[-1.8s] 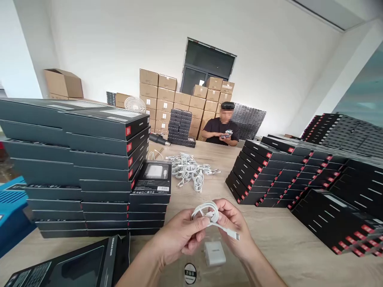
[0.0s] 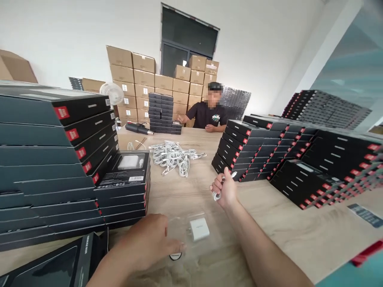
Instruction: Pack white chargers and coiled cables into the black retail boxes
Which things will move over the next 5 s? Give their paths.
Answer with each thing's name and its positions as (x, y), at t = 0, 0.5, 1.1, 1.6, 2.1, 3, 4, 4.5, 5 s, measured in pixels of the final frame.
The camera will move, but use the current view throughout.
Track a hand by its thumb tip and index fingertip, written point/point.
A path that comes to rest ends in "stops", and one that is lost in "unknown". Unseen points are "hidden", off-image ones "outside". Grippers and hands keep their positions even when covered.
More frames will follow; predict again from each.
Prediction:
coiled white cable: (219, 190) (226, 197) (206, 191) (202, 192) (184, 196) (182, 199) (185, 207) (184, 216) (183, 223)
clear plastic tray with white charger: (190, 235) (188, 206) (194, 207) (183, 192) (171, 187) (172, 188) (177, 196) (179, 201) (179, 207)
left hand: (182, 244)/(164, 243) (174, 206)/(172, 223) (193, 210)/(189, 208) (188, 193)/(183, 188) (179, 191)/(172, 186) (180, 195)/(176, 187) (183, 194)/(179, 183) (183, 196)/(180, 183) (181, 202)/(180, 189)
right hand: (228, 166)/(222, 182) (213, 179)/(215, 187) (203, 190)/(197, 186) (212, 175)/(202, 174) (191, 201)/(185, 183) (189, 196)/(189, 188) (192, 188)/(200, 189) (190, 191)/(180, 185) (190, 194)/(181, 190)

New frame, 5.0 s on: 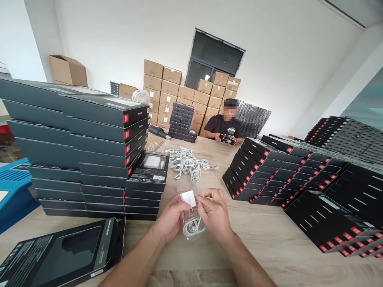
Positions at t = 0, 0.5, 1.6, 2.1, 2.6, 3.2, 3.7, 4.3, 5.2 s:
coiled white cable: (193, 227) (188, 228) (194, 234) (203, 223) (208, 230) (203, 231) (203, 179) (212, 196) hidden
clear plastic tray with white charger: (190, 211) (186, 211) (195, 217) (204, 209) (211, 215) (207, 217) (213, 178) (223, 188) (233, 193)
black retail box: (65, 254) (65, 254) (65, 254) (65, 254) (65, 254) (75, 262) (182, 243) (200, 220) (219, 212)
left hand: (194, 207)/(194, 194) (189, 207)/(189, 194) (197, 214)/(203, 199) (198, 201)/(195, 201) (206, 214)/(199, 204) outside/(124, 234) (202, 248)/(195, 200) (212, 220)/(201, 182) (220, 218)/(220, 183)
right hand: (202, 201)/(194, 195) (199, 216)/(191, 196) (210, 194)/(206, 184) (216, 192)/(212, 182) (218, 193)/(218, 194) (216, 197)/(216, 196) (232, 185)/(231, 179) (241, 186)/(236, 179) (238, 210)/(228, 192)

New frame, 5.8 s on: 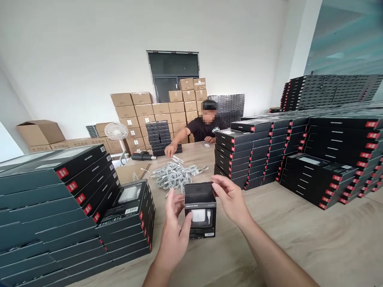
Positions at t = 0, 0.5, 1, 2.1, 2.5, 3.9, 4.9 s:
black retail box: (200, 214) (195, 219) (196, 220) (122, 194) stops
black retail box: hidden hidden hidden hidden hidden (187, 217) (181, 236)
left hand: (189, 210)/(173, 189) (183, 208)/(184, 205) (184, 206)/(191, 205) (186, 235)/(191, 220) unknown
right hand: (213, 183)/(211, 179) (206, 199)/(209, 192) (207, 203)/(206, 203) (118, 220)/(120, 188) (160, 211)/(158, 184) (190, 211)/(187, 209) (209, 218)/(198, 205)

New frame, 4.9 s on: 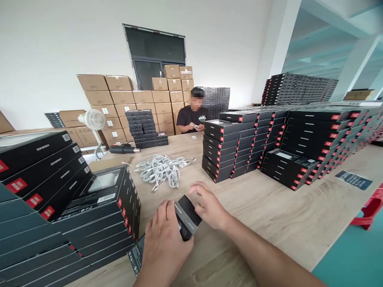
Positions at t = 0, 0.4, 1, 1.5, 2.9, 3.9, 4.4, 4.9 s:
black retail box: (169, 231) (166, 233) outside stops
clear plastic tray with white charger: hidden hidden (185, 238) (189, 257) (189, 261) stops
coiled white cable: hidden hidden hidden hidden (163, 206) (166, 217) (164, 214) (162, 215)
right hand: (198, 210)/(187, 198) (186, 207)/(189, 214) (186, 205)/(194, 212) (184, 186)/(185, 189) (167, 204)/(168, 206) (180, 212)/(176, 211) (168, 210)/(169, 213) (166, 209)/(167, 210)

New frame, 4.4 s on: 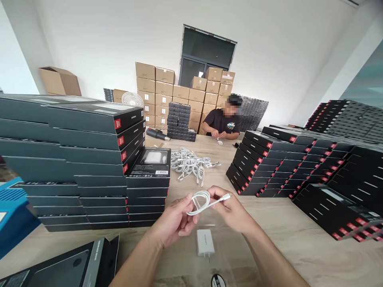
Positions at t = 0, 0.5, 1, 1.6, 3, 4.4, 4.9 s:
coiled white cable: (201, 201) (202, 201) (199, 205) (195, 210) (193, 199) (192, 201) (195, 205)
left hand: (193, 193)/(187, 211) (197, 199)/(199, 211) (199, 205)/(197, 213) (204, 211)/(200, 214) (200, 202)/(197, 206) (194, 204)/(190, 210) (192, 195)/(195, 208)
right hand: (206, 199)/(204, 202) (209, 198)/(205, 198) (207, 203)/(202, 202) (200, 208)/(198, 209) (198, 197)/(193, 204) (195, 199)/(195, 207) (196, 197)/(196, 205)

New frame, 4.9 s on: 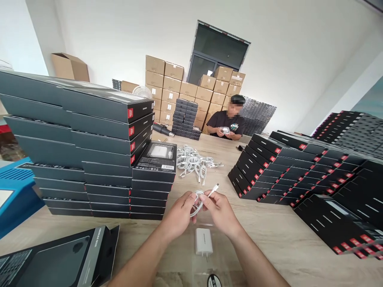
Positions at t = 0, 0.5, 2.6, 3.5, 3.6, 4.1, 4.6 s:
coiled white cable: (198, 203) (198, 200) (196, 203) (194, 194) (199, 198) (206, 198) (208, 202)
left hand: (196, 192)/(198, 206) (201, 197)/(201, 205) (201, 205)/(199, 205) (205, 195)/(201, 197) (206, 194)/(201, 197) (212, 198)/(207, 200) (212, 194)/(209, 207)
right hand: (200, 195)/(199, 203) (207, 189)/(205, 200) (199, 205)/(193, 206) (202, 202)/(198, 209) (203, 201)/(199, 207) (204, 192)/(201, 188) (218, 187)/(207, 178)

